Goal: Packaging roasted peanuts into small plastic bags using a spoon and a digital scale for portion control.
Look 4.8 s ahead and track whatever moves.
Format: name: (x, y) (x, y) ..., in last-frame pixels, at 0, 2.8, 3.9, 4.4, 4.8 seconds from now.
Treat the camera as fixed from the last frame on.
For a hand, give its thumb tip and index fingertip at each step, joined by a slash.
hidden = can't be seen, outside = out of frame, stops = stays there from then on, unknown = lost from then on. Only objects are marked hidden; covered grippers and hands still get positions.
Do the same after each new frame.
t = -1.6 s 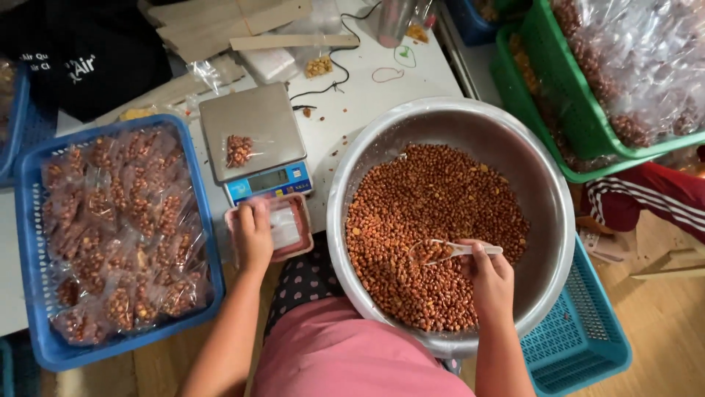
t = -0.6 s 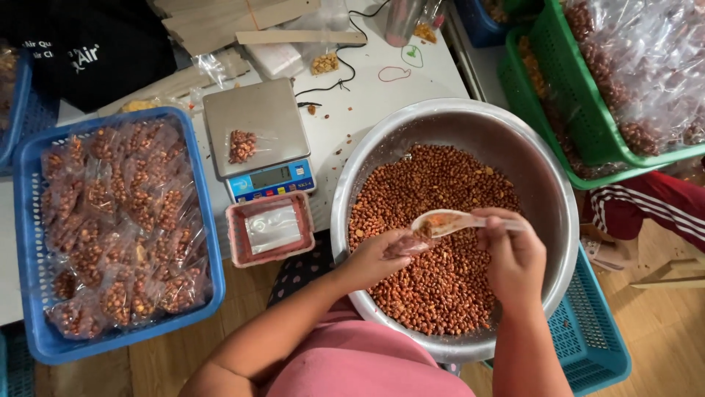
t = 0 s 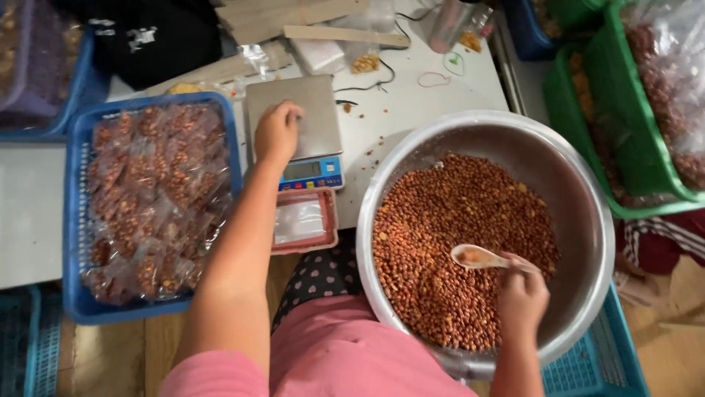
white plastic spoon: (487, 259) (476, 305) (513, 235) (466, 273) (464, 263)
small clear peanut bag: hidden (296, 223) (441, 256) (307, 139) (291, 139)
left hand: (297, 120)/(300, 110) (297, 241)/(298, 228) (441, 270)/(446, 255) (314, 144)/(311, 126) (291, 221)/(289, 216)
right hand: (515, 267)/(505, 257) (492, 298)/(480, 302) (552, 242)/(534, 233) (479, 272)/(462, 270) (494, 263)/(478, 260)

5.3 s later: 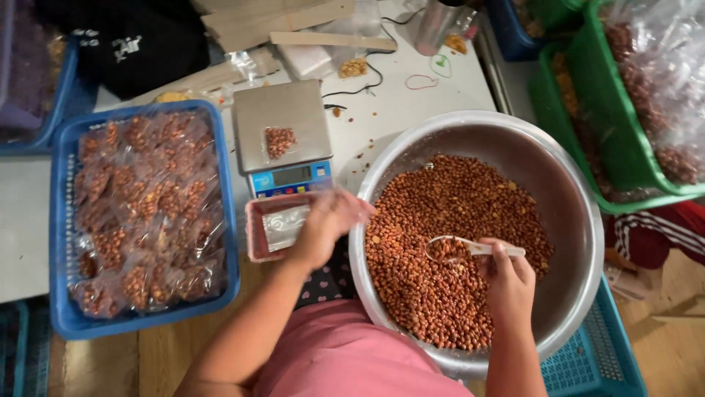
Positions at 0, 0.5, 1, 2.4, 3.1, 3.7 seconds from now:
white plastic spoon: (468, 248) (476, 239) (498, 261) (505, 260) (495, 265) (507, 275)
small clear peanut bag: (350, 207) (434, 248) (311, 116) (279, 115) (392, 215) (412, 264)
left hand: (343, 198)/(359, 204) (435, 264)/(432, 247) (312, 116)/(316, 117) (332, 169)/(336, 164) (375, 197)/(388, 200) (404, 253)/(433, 240)
right hand: (500, 247)/(485, 243) (503, 245)/(490, 249) (524, 273)/(512, 267) (542, 272)/(531, 264) (533, 277)/(524, 270) (545, 285)/(533, 278)

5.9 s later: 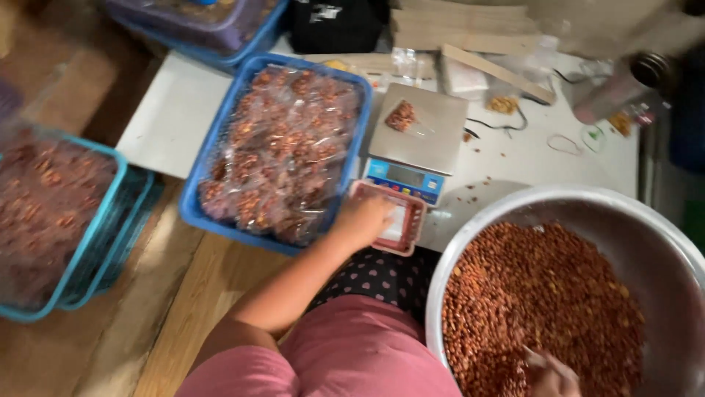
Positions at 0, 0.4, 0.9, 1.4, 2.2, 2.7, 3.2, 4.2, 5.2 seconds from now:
white plastic spoon: (533, 357) (550, 333) (576, 323) (602, 325) (604, 357) (585, 337) (540, 352) (575, 336) (647, 394)
small clear peanut bag: (403, 117) (403, 117) (403, 117) (403, 117) (395, 115) (298, 155) hidden hidden hidden
small clear peanut bag: (391, 219) (395, 217) (487, 272) (523, 317) (403, 152) (403, 142) stops
small clear peanut bag: hidden hidden hidden hidden hidden (379, 218) (389, 214) (483, 254) (475, 144)
left hand: (380, 213)/(381, 210) (383, 229)/(393, 208) (489, 279)/(494, 272) (515, 334)/(527, 320) (415, 150)/(412, 125) (322, 179)/(316, 165) (384, 222)/(391, 211) (471, 239)/(487, 257) (472, 151)/(475, 150)
right hand: (546, 360)/(536, 360) (584, 353)/(569, 342) (628, 340)/(608, 327) (648, 345)/(627, 328) (643, 383)/(638, 369) (634, 354)/(614, 340) (565, 369)/(555, 364) (621, 353)/(601, 340) outside

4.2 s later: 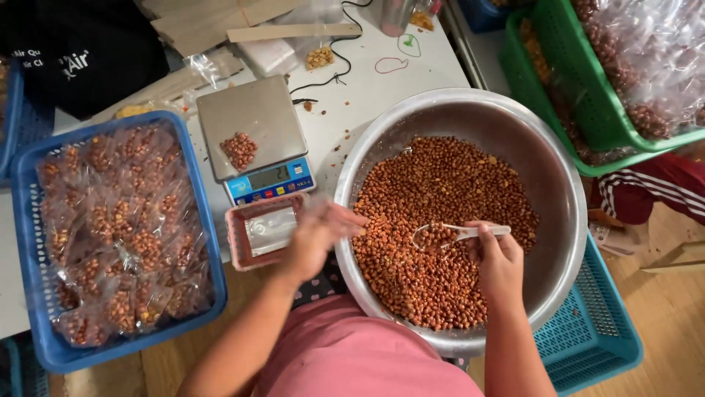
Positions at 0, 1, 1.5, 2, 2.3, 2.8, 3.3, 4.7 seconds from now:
white plastic spoon: (454, 234) (515, 245) (504, 241) (506, 248) (489, 256) (472, 260) (481, 258) (479, 259)
small clear peanut bag: (240, 150) (240, 150) (256, 175) (378, 241) (385, 246) (317, 202) (233, 148) (233, 148)
small clear peanut bag: (339, 218) (285, 125) (239, 118) (239, 118) (239, 118) (240, 122) (338, 172) (384, 244)
left hand: (330, 209)/(352, 216) (291, 131)/(293, 128) (267, 169)/(261, 164) (369, 228)/(375, 219) (381, 235)/(390, 223) (277, 156)/(279, 142) (326, 162)/(309, 146) (383, 219)/(395, 221)
right hand: (486, 226)/(471, 224) (551, 260)/(541, 248) (543, 254)/(531, 246) (545, 257)/(534, 248) (513, 260)/(504, 252) (499, 257)/(487, 256) (509, 259)/(498, 253) (507, 260)/(497, 256)

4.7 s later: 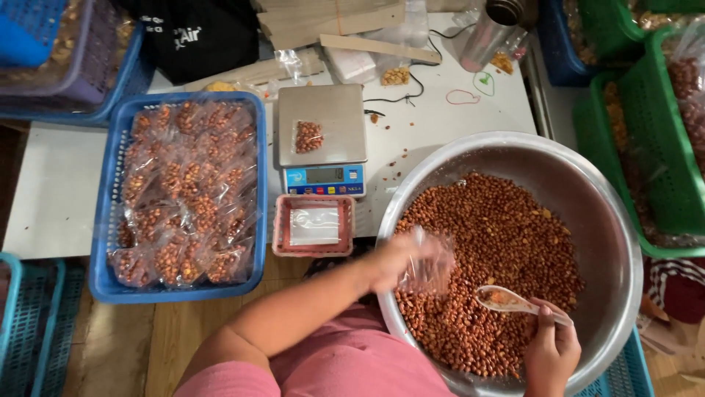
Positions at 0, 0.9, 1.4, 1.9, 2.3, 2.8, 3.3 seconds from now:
white plastic spoon: (515, 302) (524, 275) (533, 271) (527, 289) (524, 293) (538, 304) (539, 305)
small clear peanut bag: (308, 137) (379, 191) (457, 279) (361, 196) (294, 138) stops
small clear peanut bag: (427, 262) (320, 111) (320, 111) (306, 116) (390, 186) (434, 269) (421, 236)
left hand: (430, 238)/(439, 243) (379, 200)/(380, 185) (448, 302)/(467, 264) (328, 157)/(324, 134) (383, 175)/(380, 168) (432, 265)/(453, 242) (423, 227)/(437, 225)
right hand: (546, 311)/(536, 304) (559, 285)/(547, 276) (578, 288)/(566, 277) (571, 300)/(558, 293) (568, 305)/(557, 300) (580, 316)/(567, 308) (584, 320)/(573, 312)

